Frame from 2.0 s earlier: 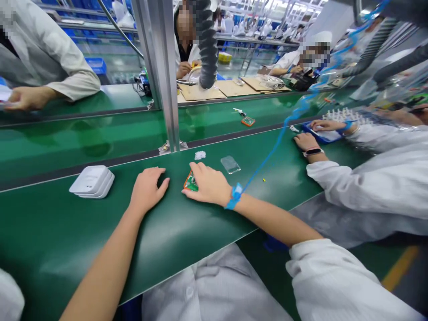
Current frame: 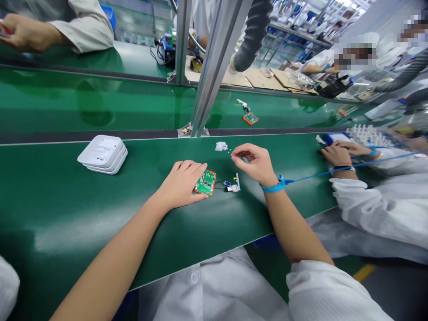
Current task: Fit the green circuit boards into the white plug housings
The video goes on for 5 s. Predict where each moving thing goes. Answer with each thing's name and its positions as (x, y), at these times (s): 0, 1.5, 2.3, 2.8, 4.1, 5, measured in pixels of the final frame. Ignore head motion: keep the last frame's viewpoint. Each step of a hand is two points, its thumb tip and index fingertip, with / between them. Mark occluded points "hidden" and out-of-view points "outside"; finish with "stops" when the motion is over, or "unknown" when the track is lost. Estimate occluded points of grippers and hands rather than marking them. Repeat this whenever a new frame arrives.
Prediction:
green circuit board with orange rim: (205, 183) (212, 186) (210, 185) (213, 185) (213, 184) (214, 188)
right hand: (233, 158)/(233, 155) (220, 189)/(215, 196) (220, 185)/(216, 186) (219, 186)/(215, 187) (219, 198)/(206, 191) (219, 184)/(212, 186)

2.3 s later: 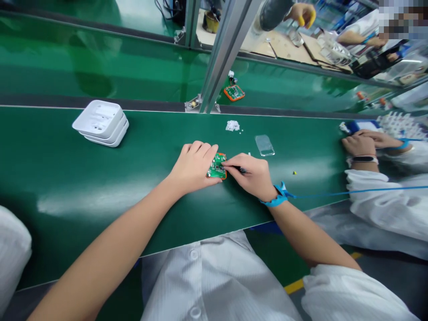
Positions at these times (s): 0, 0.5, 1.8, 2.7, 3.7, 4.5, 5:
green circuit board with orange rim: (217, 166) (218, 166) (218, 165) (217, 171) (215, 168) (218, 183) (223, 182)
left hand: (220, 177)/(217, 148) (221, 176)/(218, 148) (220, 173)/(217, 148) (219, 175)/(216, 154) (220, 176)/(217, 151) (232, 165)/(228, 157) (228, 156)/(226, 146)
right hand: (228, 166)/(224, 167) (227, 167)/(222, 168) (225, 179)/(213, 171) (227, 165)/(219, 166) (224, 167)/(218, 166) (241, 160)/(238, 141) (236, 150)/(232, 151)

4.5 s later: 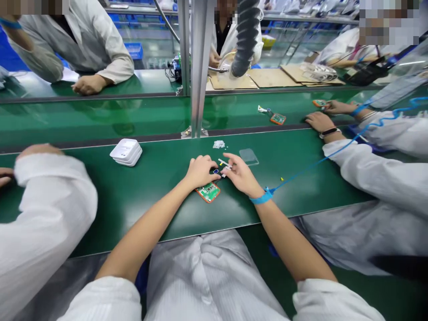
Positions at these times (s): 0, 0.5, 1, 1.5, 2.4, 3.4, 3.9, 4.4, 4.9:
green circuit board with orange rim: (209, 191) (213, 185) (214, 185) (216, 189) (221, 184) (211, 176) (218, 172) (225, 169) (231, 166)
white plug housing: (124, 149) (124, 149) (124, 149) (124, 149) (152, 138) (200, 176) (207, 173) (210, 172) (210, 170)
left hand: (220, 176)/(217, 170) (215, 168)/(212, 160) (216, 170)/(212, 162) (216, 170)/(215, 167) (157, 141)/(147, 128) (206, 173)/(197, 171) (213, 200)/(209, 162) (211, 193)/(210, 164) (210, 190)/(209, 164)
right hand: (223, 170)/(221, 156) (218, 163)/(216, 164) (220, 165)/(219, 167) (218, 167)/(216, 169) (216, 171)/(212, 171) (205, 179)/(204, 177) (208, 175)/(208, 178) (210, 174)/(211, 181) (208, 174)/(207, 182)

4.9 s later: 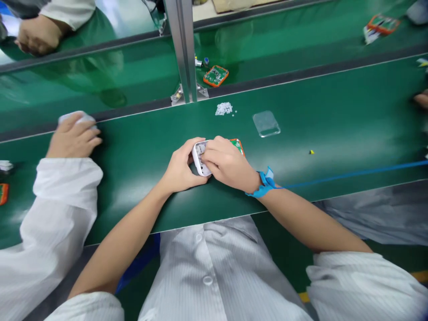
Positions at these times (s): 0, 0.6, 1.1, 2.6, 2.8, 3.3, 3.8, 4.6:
green circuit board with orange rim: (236, 148) hidden hidden hidden (146, 36) stops
white plug housing: (203, 158) (202, 159) (202, 167) outside stops
green circuit board with orange rim: (383, 24) (383, 24) (383, 24) (383, 24) (383, 24) outside hidden (169, 194)
left hand: (209, 176)/(206, 142) (204, 176)/(204, 143) (200, 181)/(211, 149) (198, 148)/(200, 149) (199, 151)/(201, 151) (200, 150)/(200, 150) (195, 152)/(196, 148) (182, 160)/(188, 152)
right hand: (206, 157)/(205, 167) (209, 157)/(209, 161) (203, 173)/(200, 152) unknown

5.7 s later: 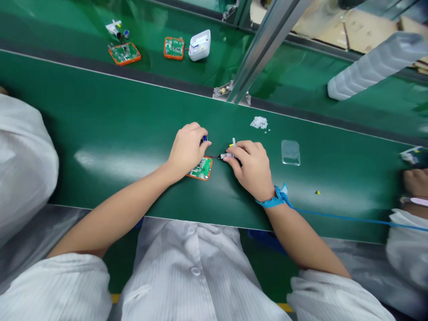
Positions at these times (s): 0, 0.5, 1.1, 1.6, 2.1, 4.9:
tall stack of white housings: (374, 66) (374, 66) (374, 66) (374, 66) (374, 66) outside
left hand: (209, 141)/(208, 140) (211, 136)/(215, 135) (219, 139)/(219, 140) (219, 141)/(220, 142) (219, 141)/(221, 144) (245, 43)/outside
right hand: (227, 154)/(227, 153) (223, 137)/(221, 129) (225, 137)/(224, 140) (226, 138)/(225, 142) (223, 139)/(223, 142) (214, 141)/(214, 144)

